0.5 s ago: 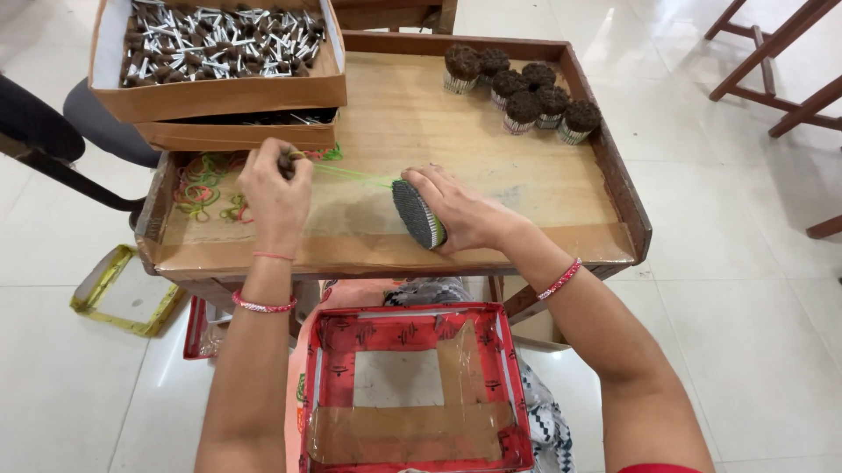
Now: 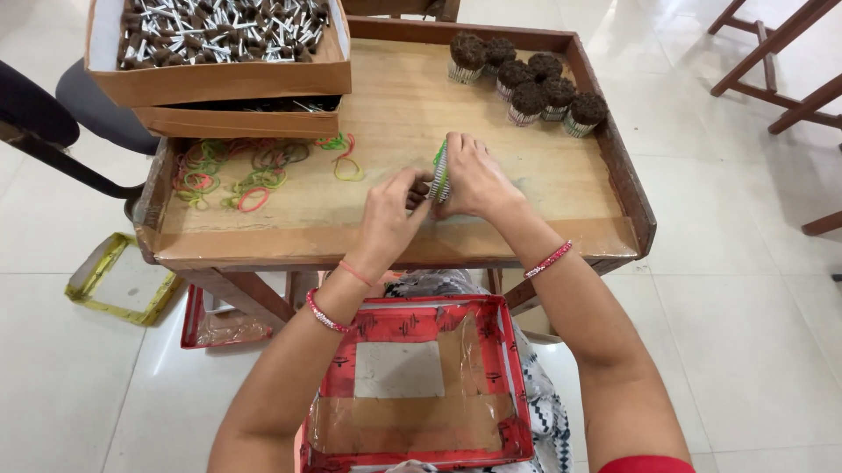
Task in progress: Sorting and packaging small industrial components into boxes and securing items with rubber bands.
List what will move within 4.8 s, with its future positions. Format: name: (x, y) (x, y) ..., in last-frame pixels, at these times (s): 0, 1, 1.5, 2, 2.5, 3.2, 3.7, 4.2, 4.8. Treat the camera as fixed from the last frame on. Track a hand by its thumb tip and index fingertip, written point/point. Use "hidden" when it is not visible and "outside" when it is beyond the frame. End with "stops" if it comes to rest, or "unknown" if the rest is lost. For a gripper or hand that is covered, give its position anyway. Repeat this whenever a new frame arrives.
bundle of metal-stemmed brushes: (443, 173) (432, 184) (436, 182) (432, 179) stops
green rubber band: (437, 173) (404, 159) (419, 157) (420, 184) (429, 179) (413, 182) (416, 161) (398, 168) (414, 154)
left hand: (422, 194)/(423, 176) (382, 153)/(373, 147) (382, 158)/(376, 160) (382, 176)/(378, 177) (423, 191)/(415, 169) (388, 179)/(382, 172) (404, 147)/(403, 157) (387, 156)/(378, 150) (407, 149)/(404, 141)
right hand: (436, 216)/(452, 140) (444, 222)/(425, 140) (440, 222)/(432, 138) (435, 215)/(429, 134) (432, 211)/(436, 146) (431, 216)/(426, 137) stops

